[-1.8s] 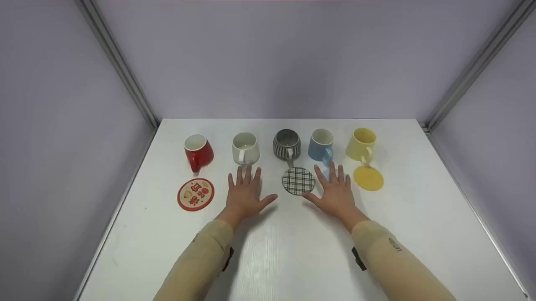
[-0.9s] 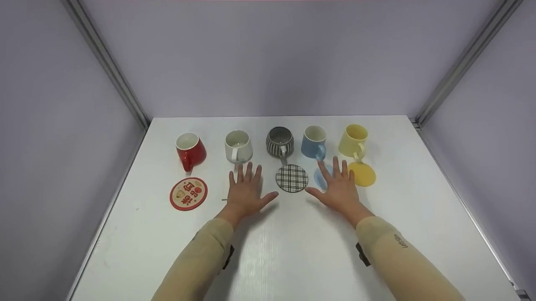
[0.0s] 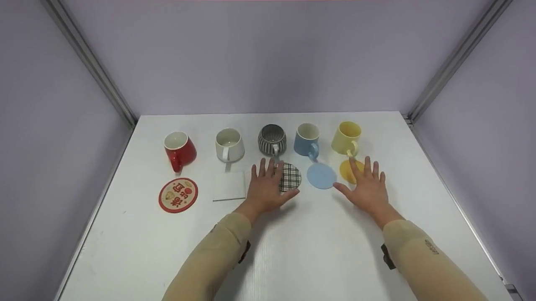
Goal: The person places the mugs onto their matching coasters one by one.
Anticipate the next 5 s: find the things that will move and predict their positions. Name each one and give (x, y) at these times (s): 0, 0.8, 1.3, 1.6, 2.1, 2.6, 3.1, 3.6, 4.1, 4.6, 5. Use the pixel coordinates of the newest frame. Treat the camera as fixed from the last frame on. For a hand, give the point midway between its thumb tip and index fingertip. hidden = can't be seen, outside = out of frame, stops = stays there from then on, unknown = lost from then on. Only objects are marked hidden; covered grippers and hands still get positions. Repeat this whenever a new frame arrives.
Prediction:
left hand: (289, 175) (343, 189) stops
right hand: (342, 171) (371, 159) unknown

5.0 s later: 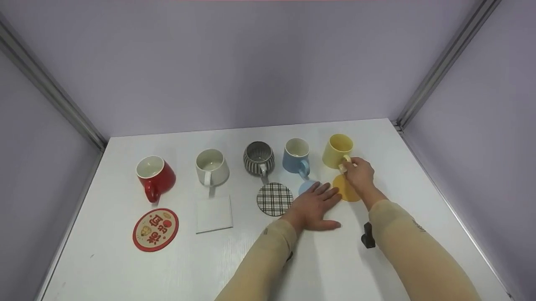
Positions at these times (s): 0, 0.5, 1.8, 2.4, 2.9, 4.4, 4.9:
yellow mug: (338, 151) (338, 152) (345, 150) (348, 152) (354, 153) (360, 166) (360, 172)
right hand: (345, 162) (345, 162) (353, 161) (354, 164) (361, 166) (368, 179) (367, 186)

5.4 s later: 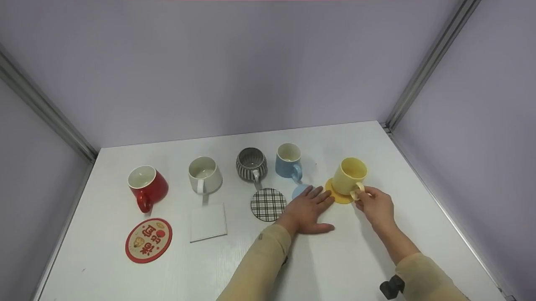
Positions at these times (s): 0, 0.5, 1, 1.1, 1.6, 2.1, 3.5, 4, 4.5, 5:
right hand: (357, 190) (356, 192) (356, 194) (356, 194) (356, 194) (355, 194) (356, 194) (356, 174) (324, 173) (306, 173)

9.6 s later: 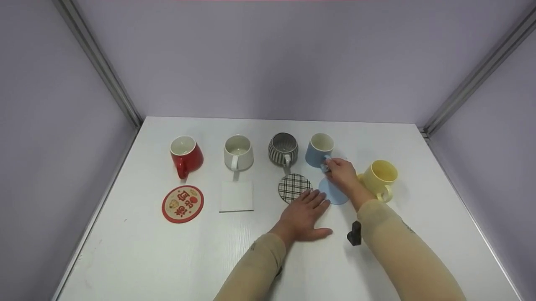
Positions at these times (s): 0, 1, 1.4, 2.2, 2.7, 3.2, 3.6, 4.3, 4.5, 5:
blue mug: (320, 150) (320, 150) (320, 150) (322, 151) (324, 151) (326, 151) (329, 151) (333, 153) (335, 154) (338, 157)
right hand: (326, 162) (326, 163) (326, 163) (327, 163) (328, 163) (330, 162) (333, 163) (337, 166) (339, 167) (343, 170)

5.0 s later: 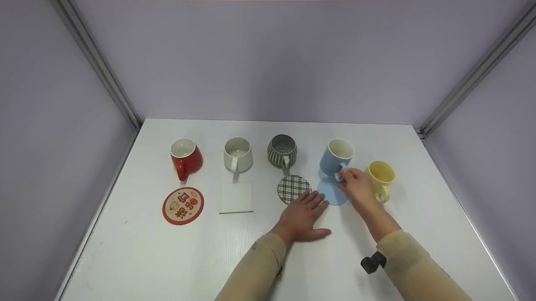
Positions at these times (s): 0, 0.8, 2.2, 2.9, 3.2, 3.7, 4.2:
blue mug: (337, 159) (339, 169) (343, 178) (341, 181) stops
right hand: (341, 171) (344, 182) (349, 193) (347, 197) stops

